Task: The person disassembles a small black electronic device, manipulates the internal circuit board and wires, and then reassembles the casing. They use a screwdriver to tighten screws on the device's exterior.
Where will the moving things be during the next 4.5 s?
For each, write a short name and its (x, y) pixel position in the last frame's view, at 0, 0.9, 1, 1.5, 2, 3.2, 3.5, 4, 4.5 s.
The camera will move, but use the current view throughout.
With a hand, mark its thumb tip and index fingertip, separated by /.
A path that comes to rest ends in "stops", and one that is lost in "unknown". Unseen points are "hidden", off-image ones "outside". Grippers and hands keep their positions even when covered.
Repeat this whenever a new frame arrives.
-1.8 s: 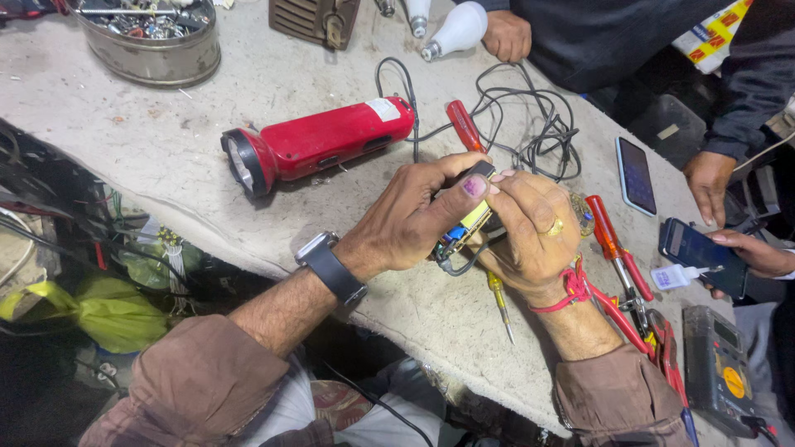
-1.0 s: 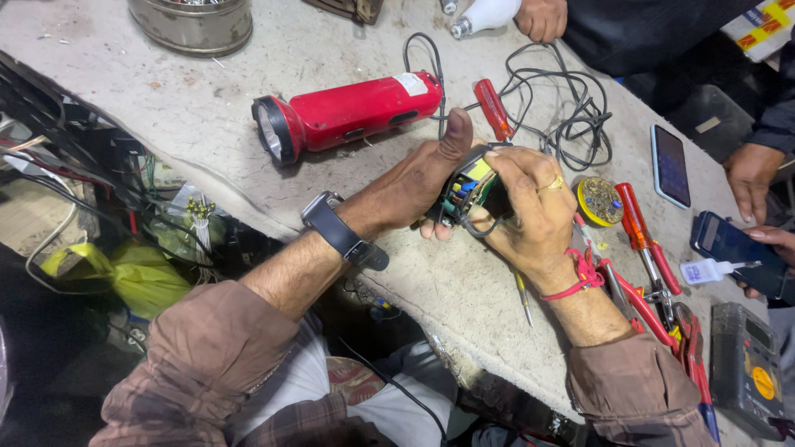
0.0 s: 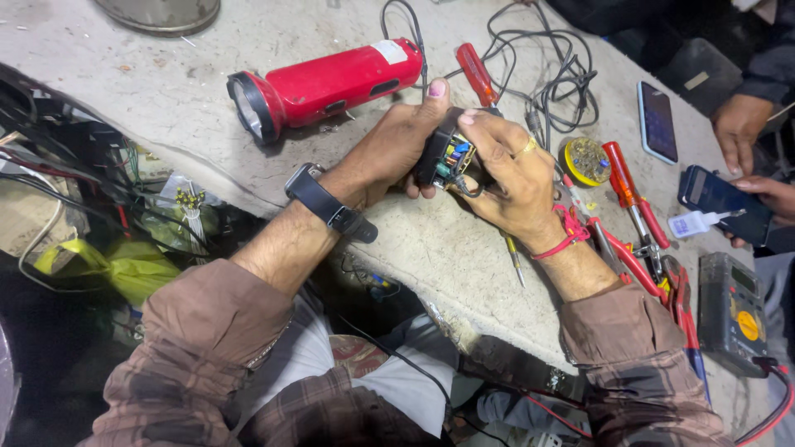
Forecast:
black power adapter with exposed green circuit board: (448, 154) (492, 114) (487, 119) (477, 131) (478, 136) (453, 135) (434, 138) (429, 127) (523, 159)
left hand: (441, 80)/(468, 141) (473, 83)/(493, 98) (471, 90)/(489, 96) (460, 99)/(485, 117) (447, 98)/(472, 125) (437, 192)/(451, 70) (435, 190)/(439, 95) (432, 190)/(428, 89) (495, 186)/(511, 126)
right hand: (447, 173)/(462, 122) (470, 152)/(524, 91) (471, 156)/(520, 91) (474, 170)/(504, 103) (472, 171)/(499, 108) (465, 163)/(491, 102) (472, 151)/(515, 94) (479, 176)/(481, 162) (518, 199)/(542, 152)

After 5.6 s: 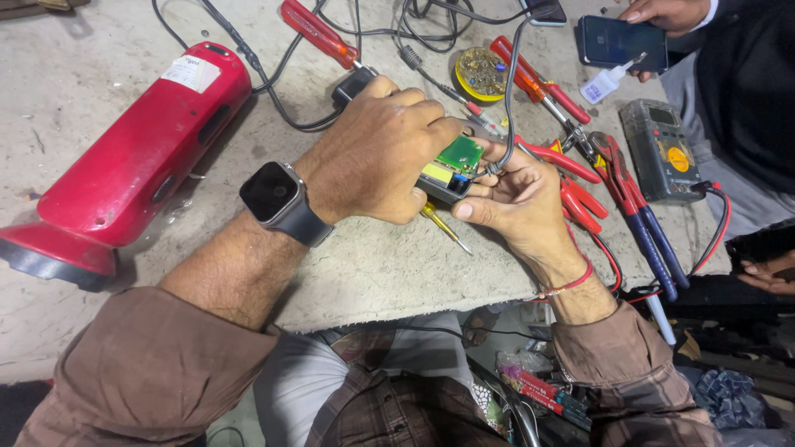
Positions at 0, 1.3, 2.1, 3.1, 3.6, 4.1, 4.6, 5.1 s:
black power adapter with exposed green circuit board: (450, 166) (452, 175) (442, 156) (436, 171) (437, 175) stops
yellow-handled tester screwdriver: (439, 222) (439, 222) (472, 197) (545, 203) (522, 209) stops
left hand: (416, 185)/(445, 137) (432, 170)/(462, 141) (427, 167)/(452, 124) (413, 179)/(438, 139) (411, 183)/(438, 141) (419, 189)/(442, 144) (409, 189)/(447, 141) (406, 191)/(446, 152)
right hand: (456, 209)/(464, 142) (509, 191)/(506, 153) (480, 212)/(497, 199) (502, 195)/(541, 187) (479, 199)/(519, 189) (473, 199)/(508, 197) (479, 203)/(511, 193) (482, 205)/(513, 193)

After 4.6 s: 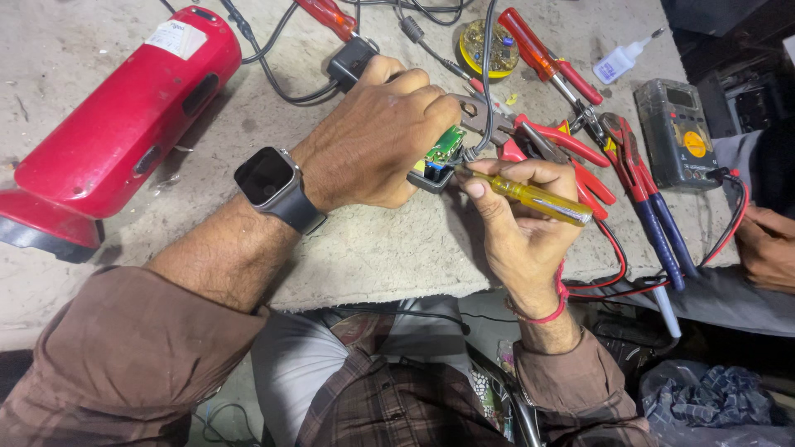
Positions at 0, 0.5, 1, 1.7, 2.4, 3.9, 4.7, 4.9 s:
black power adapter with exposed green circuit board: (436, 156) (437, 160) (439, 163) (437, 161) (438, 163) (459, 109) (436, 90) (439, 95)
yellow-handled tester screwdriver: (522, 192) (523, 191) (527, 193) (553, 210) (562, 197) (500, 228) stops
left hand: (405, 169)/(445, 117) (402, 171)/(444, 130) (411, 167)/(446, 134) (407, 161)/(441, 126) (408, 167)/(444, 126) (443, 167)/(437, 10) (456, 91)/(430, 35) (458, 103)/(433, 41)
right hand: (477, 183)/(511, 173) (480, 186)/(513, 174) (483, 188)/(519, 175) (506, 194)/(549, 193) (518, 192)/(571, 167) (457, 141)/(520, 124) (486, 139)/(504, 109) (488, 136)/(504, 109)

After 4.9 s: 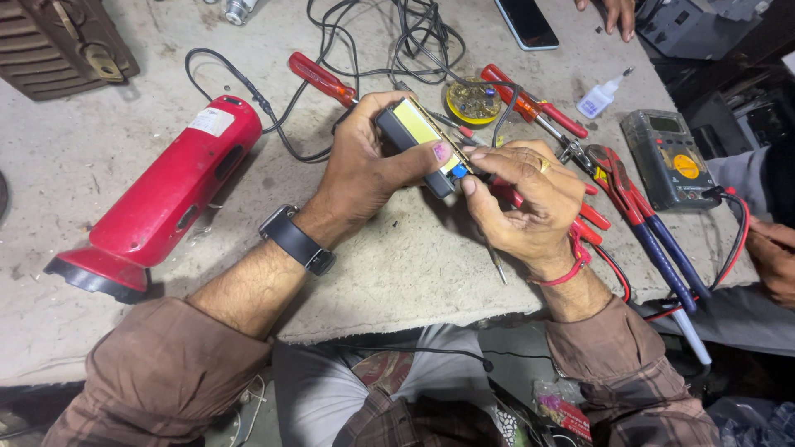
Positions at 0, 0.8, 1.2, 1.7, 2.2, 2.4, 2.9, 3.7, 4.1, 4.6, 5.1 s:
black power adapter with exposed green circuit board: (422, 147) (411, 142) (410, 142) (422, 151) (425, 159) (422, 158) (418, 154) (424, 115) (444, 118) (423, 137) (413, 140)
yellow-handled tester screwdriver: (493, 257) (545, 218) (538, 226) (518, 236) (535, 232) (536, 224) (580, 227) (468, 202) stops
left hand: (438, 152)/(417, 102) (425, 133)/(406, 114) (416, 124)/(415, 125) (425, 131)/(437, 145) (432, 150)/(435, 129) (431, 146)/(431, 123) (423, 143)/(423, 115) (406, 110)/(413, 105) (410, 103)/(413, 121) (412, 108)/(399, 134) (407, 111)/(390, 136)
right hand: (468, 177)/(478, 154) (528, 224)/(531, 215) (490, 207)/(514, 203) (476, 207)/(483, 203) (480, 207)/(495, 197) (478, 203)/(493, 193) (522, 202)/(528, 183) (437, 169)/(460, 119) (479, 150)/(465, 125) (464, 155)/(457, 150) (449, 156)/(429, 144)

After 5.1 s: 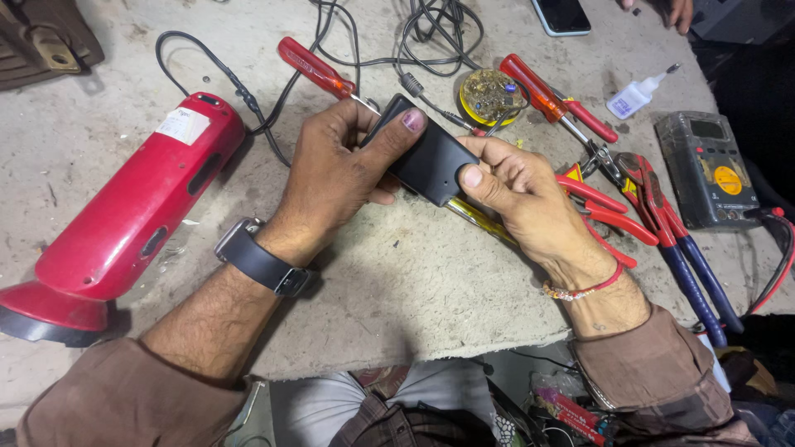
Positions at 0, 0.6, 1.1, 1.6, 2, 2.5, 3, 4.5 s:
black power adapter with exposed green circuit board: (420, 150) (414, 154) (415, 140) (439, 154) (452, 163) (444, 168) (431, 178) (421, 130)
left hand: (413, 120)/(393, 144) (411, 117)/(373, 159) (376, 88)/(387, 136) (410, 125)/(424, 188) (426, 155)/(463, 122) (429, 225)/(461, 122) (417, 235)/(441, 151) (428, 168)/(410, 102)
right hand: (461, 172)/(438, 151) (459, 172)/(439, 170) (449, 205)/(444, 146) (417, 205)/(478, 166) (430, 198)/(491, 164) (429, 204)/(479, 153) (429, 224)/(453, 149) (465, 136)/(454, 120)

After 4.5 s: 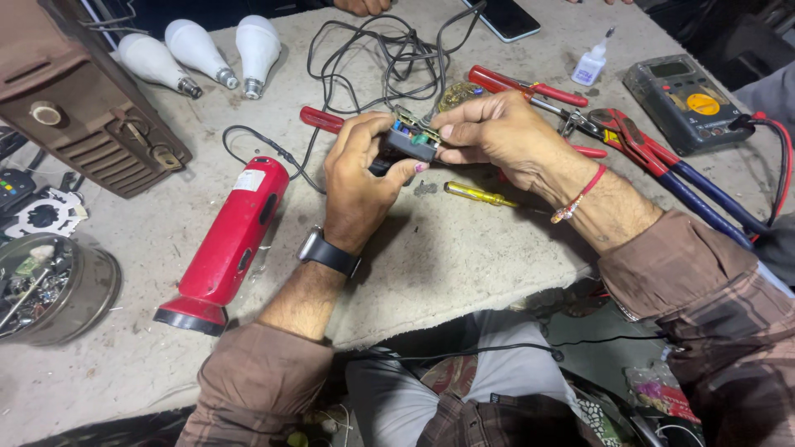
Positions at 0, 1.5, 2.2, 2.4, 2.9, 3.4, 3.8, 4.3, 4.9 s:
black power adapter with exposed green circuit board: (411, 138) (412, 147) (413, 154) (413, 155) (410, 157) (411, 157) (420, 158) (418, 165) (412, 166)
left hand: (423, 163)/(395, 118) (402, 186)/(402, 116) (404, 190)/(398, 121) (406, 190)/(400, 118) (404, 191)/(397, 121) (442, 190)/(426, 115) (445, 184)/(418, 116) (443, 187)/(416, 120) (430, 203)/(415, 123)
right hand: (447, 133)/(436, 125) (427, 184)/(411, 114) (420, 188)/(407, 127) (419, 190)/(410, 126) (412, 194)/(410, 127) (428, 172)/(399, 112) (434, 173)/(407, 126) (439, 186)/(411, 142) (425, 186)/(409, 134)

